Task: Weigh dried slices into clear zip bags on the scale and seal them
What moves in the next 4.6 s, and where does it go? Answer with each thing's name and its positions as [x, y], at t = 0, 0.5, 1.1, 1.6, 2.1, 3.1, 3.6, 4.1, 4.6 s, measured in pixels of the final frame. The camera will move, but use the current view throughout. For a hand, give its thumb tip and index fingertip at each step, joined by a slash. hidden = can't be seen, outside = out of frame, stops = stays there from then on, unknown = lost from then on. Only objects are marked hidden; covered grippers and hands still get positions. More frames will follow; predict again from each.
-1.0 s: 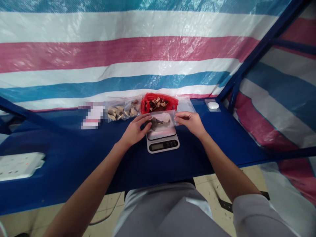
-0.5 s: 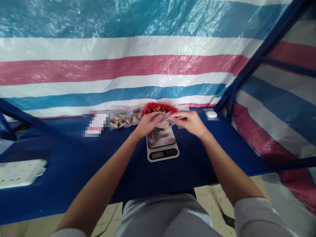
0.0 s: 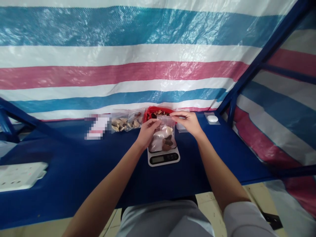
left hand: [162, 121]/[161, 123] [158, 118]/[158, 120] [156, 119]/[156, 122] [153, 122]/[152, 123] [153, 122]/[152, 125] [156, 125]/[156, 127] [156, 125]/[155, 126] [154, 125]/[153, 126] [161, 123]/[159, 123]
right hand: [172, 118]/[170, 115] [169, 118]/[168, 116] [169, 119]/[169, 120] [169, 120]/[169, 122] [169, 120]/[169, 122] [166, 122]/[167, 124] [167, 122]/[168, 123] stops

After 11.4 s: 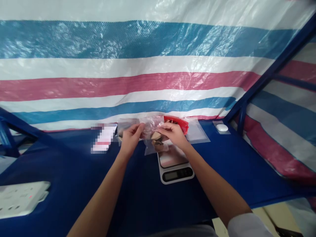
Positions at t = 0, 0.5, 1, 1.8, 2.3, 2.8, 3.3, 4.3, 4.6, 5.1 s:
clear zip bag of dried slices: [154, 136] [137, 124] [129, 128] [124, 130] [125, 127] [126, 132] stops
left hand: [145, 125]/[145, 126] [139, 139]/[139, 125] [126, 133]/[131, 124] [132, 135]/[134, 127] [132, 133]/[134, 126] [152, 148]/[153, 139] [154, 153]/[154, 142] stops
right hand: [157, 130]/[156, 129] [138, 118]/[138, 118] [139, 124]/[137, 122] [137, 137]/[137, 130] [141, 136]/[139, 130] [185, 143]/[179, 137] [191, 147]/[188, 139] [192, 137]/[190, 132] [191, 136]/[190, 134] [196, 134]/[194, 132]

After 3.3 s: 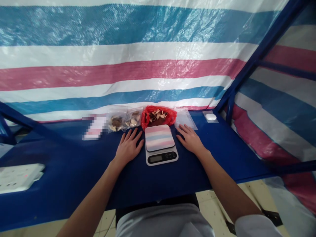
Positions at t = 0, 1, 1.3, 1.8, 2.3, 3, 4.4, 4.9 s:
empty clear zip bag: [186, 119] [186, 119] [183, 119] [182, 120] [178, 124] [157, 124] [144, 116] [134, 126]
left hand: [142, 141]/[143, 132] [143, 141]/[142, 132] [143, 141]/[142, 132] [142, 141]/[141, 133] [148, 130]/[150, 127] [152, 122]/[153, 119] [140, 111]/[139, 108] [140, 117]/[142, 113]
right hand: [178, 136]/[176, 128] [180, 127]/[179, 122] [179, 126]/[179, 124] [183, 123]/[182, 121] [180, 122]/[179, 123] [168, 117]/[166, 118] [151, 113]/[151, 113] [146, 116]/[145, 115]

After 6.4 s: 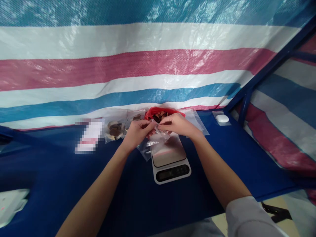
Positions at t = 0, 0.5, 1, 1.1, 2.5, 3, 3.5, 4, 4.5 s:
empty clear zip bag: [153, 142] [158, 138] [163, 134] [164, 133] [161, 131] [160, 130] [160, 133] [161, 133] [157, 131]
left hand: [158, 123]/[155, 133] [155, 125]/[153, 130] [172, 141]/[158, 113] [172, 142]/[156, 112] [164, 135]/[159, 115] [160, 134]/[158, 116] [163, 135]/[157, 115] [168, 139]/[157, 115] [165, 134]/[158, 118]
right hand: [158, 128]/[160, 132] [162, 126]/[164, 130] [161, 125]/[165, 130] [161, 125]/[164, 130] [161, 123]/[165, 128] [165, 119]/[166, 123] [158, 128]/[162, 131] [158, 128]/[156, 130] [158, 126]/[155, 125]

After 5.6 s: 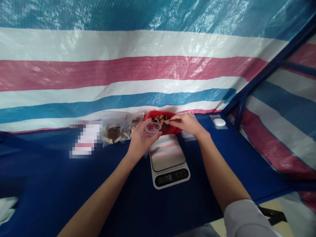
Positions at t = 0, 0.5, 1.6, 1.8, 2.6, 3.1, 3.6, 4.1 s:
dried slice: hidden hidden hidden hidden [165, 123] [164, 120] [156, 128] hidden
left hand: [161, 133]/[153, 119] [158, 131]/[151, 118] [164, 129]/[159, 117] [163, 128]/[159, 117] [159, 129]/[155, 120] [162, 131]/[158, 121] [164, 134]/[162, 124] [163, 131]/[156, 119]
right hand: [169, 123]/[168, 123] [168, 124]/[166, 122] [168, 124]/[164, 126] [169, 126]/[164, 126] [166, 124]/[163, 123] [167, 119]/[163, 118] [158, 128]/[153, 127] [168, 120]/[163, 118]

